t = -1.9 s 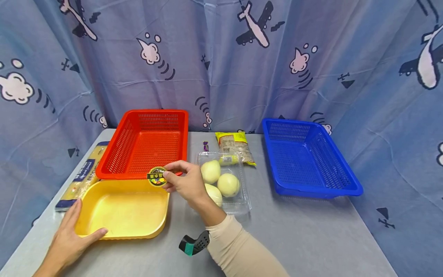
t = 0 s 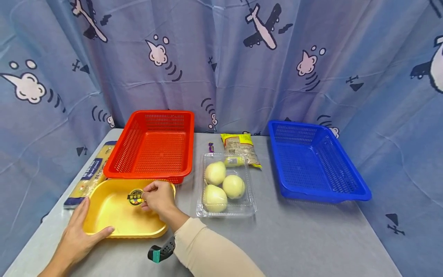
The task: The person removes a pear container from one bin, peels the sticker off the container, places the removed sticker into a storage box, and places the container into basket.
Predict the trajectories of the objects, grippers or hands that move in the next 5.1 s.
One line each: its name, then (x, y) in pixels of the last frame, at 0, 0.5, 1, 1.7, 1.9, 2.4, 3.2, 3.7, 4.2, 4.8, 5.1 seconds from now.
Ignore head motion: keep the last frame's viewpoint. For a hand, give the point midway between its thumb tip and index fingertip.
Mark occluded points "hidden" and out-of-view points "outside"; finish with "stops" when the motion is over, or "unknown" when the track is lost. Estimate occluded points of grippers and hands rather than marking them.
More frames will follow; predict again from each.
right hand: (152, 194) (151, 198) (151, 199) (151, 199) (150, 197) (149, 189) (157, 182) (172, 177) (186, 173) (209, 167) (220, 164)

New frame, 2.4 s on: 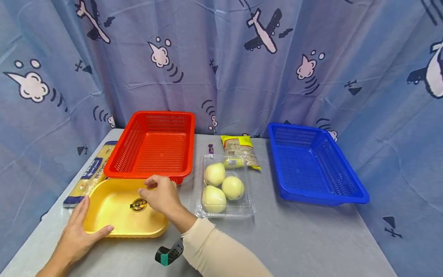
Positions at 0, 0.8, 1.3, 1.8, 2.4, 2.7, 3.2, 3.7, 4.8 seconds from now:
right hand: (149, 188) (158, 182) (172, 176) (186, 172) (209, 167) (220, 164) (239, 161) (250, 162) (249, 170)

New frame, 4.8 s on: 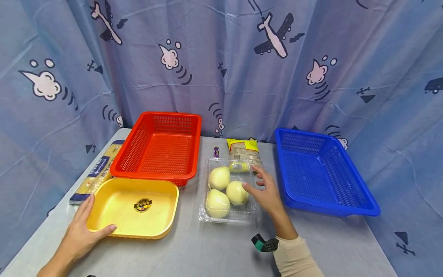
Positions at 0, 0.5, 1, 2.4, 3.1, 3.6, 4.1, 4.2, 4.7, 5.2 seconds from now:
left hand: (111, 208) (112, 209) (112, 206) (117, 185) (130, 182) (156, 178) (178, 177) (183, 177) (204, 179) (220, 180)

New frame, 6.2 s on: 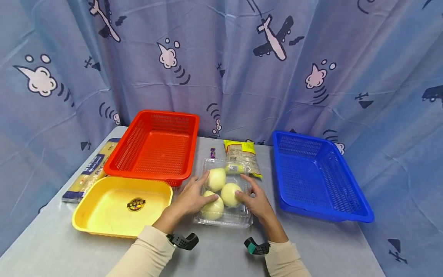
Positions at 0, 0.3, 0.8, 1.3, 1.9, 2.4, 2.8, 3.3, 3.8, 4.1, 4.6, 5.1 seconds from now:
clear plastic container of pears: (224, 192) (224, 192) (226, 192) (229, 187) (222, 172) (206, 154) (192, 145) (174, 138) (162, 139) (159, 142) (158, 148) (160, 153)
left hand: (221, 183) (221, 183) (224, 184) (226, 178) (218, 162) (203, 145) (189, 136) (173, 130) (160, 134) (156, 138) (154, 146) (155, 151)
right hand: (246, 183) (245, 183) (248, 183) (253, 178) (245, 164) (230, 147) (215, 137) (197, 131) (183, 134) (179, 138) (176, 146) (176, 152)

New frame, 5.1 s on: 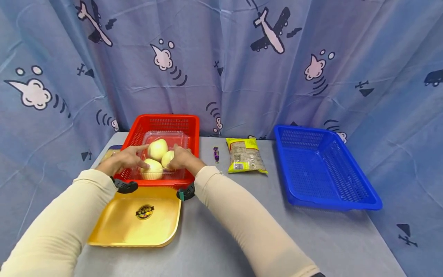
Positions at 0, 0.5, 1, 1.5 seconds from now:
right hand: (179, 155) (179, 158) (182, 154) (187, 148)

